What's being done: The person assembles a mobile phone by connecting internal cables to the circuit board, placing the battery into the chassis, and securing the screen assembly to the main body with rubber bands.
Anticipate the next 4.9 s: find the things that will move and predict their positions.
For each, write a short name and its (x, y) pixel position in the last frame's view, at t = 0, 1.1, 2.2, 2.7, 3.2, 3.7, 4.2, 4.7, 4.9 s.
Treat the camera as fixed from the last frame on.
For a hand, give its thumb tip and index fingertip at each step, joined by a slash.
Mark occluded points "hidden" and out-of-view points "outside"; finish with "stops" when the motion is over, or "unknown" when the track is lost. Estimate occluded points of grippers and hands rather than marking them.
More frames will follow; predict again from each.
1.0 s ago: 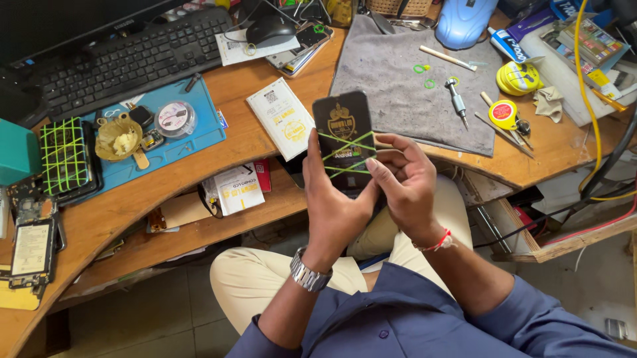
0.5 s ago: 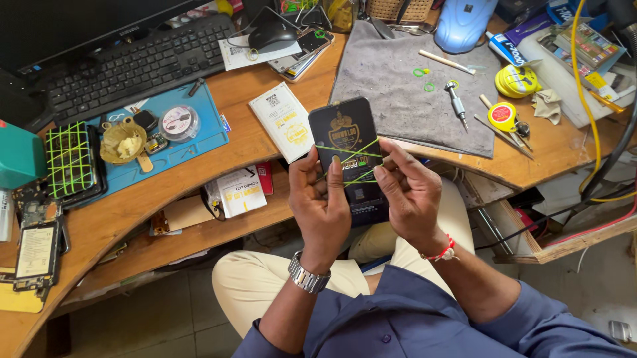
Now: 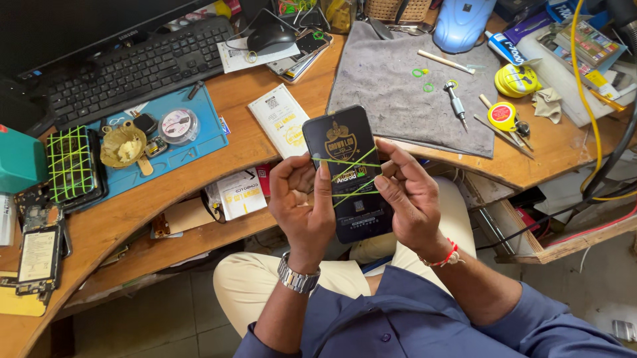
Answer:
black phone with gold logo: (348, 174) (325, 200) (315, 193) (353, 208) (368, 228) (327, 216) (339, 212) (346, 203) (346, 203)
green rubber band: (429, 87) (429, 87) hidden hidden hidden (357, 176) (351, 189) (350, 184) (355, 185)
left hand: (324, 169)/(307, 158) (324, 180)/(321, 168) (291, 174)/(301, 168) (354, 190)/(326, 157) (368, 217)/(356, 195) (327, 188)/(303, 196) (336, 182)/(327, 191) (353, 199)/(344, 163) (369, 202)/(370, 163)
right hand: (380, 180)/(381, 143) (394, 146)/(397, 142) (403, 243)/(401, 240) (461, 234)/(447, 234) (385, 191)/(369, 193) (398, 184)/(399, 186) (369, 209)/(379, 203) (362, 193)/(364, 196) (367, 192)/(373, 193)

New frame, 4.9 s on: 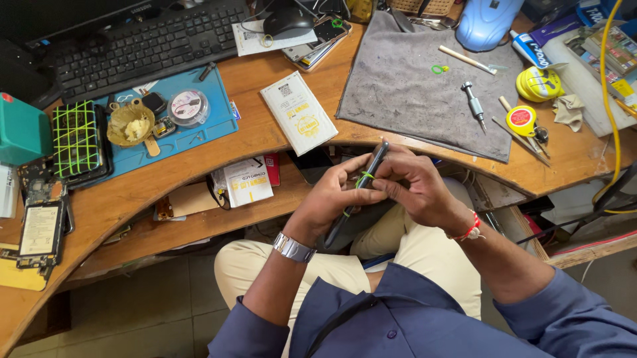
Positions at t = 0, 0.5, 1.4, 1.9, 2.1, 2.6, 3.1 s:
black phone with gold logo: (356, 194) (362, 144) (375, 151) (351, 162) (353, 167) (351, 163) (381, 179)
green rubber band: (366, 176) (423, 145) (379, 145) (367, 137) (366, 137) (350, 135) (367, 150)
left hand: (381, 196)/(385, 155) (384, 142)/(362, 100) (381, 180)/(368, 108) (370, 172)/(355, 128) (374, 171)/(363, 136) (374, 161)/(336, 126) (328, 177)/(333, 144)
right hand: (379, 185)/(386, 186) (474, 188)/(463, 188) (399, 158)/(382, 142) (392, 150)/(390, 151) (384, 144)/(383, 143) (376, 169)/(366, 148) (392, 186)/(387, 134)

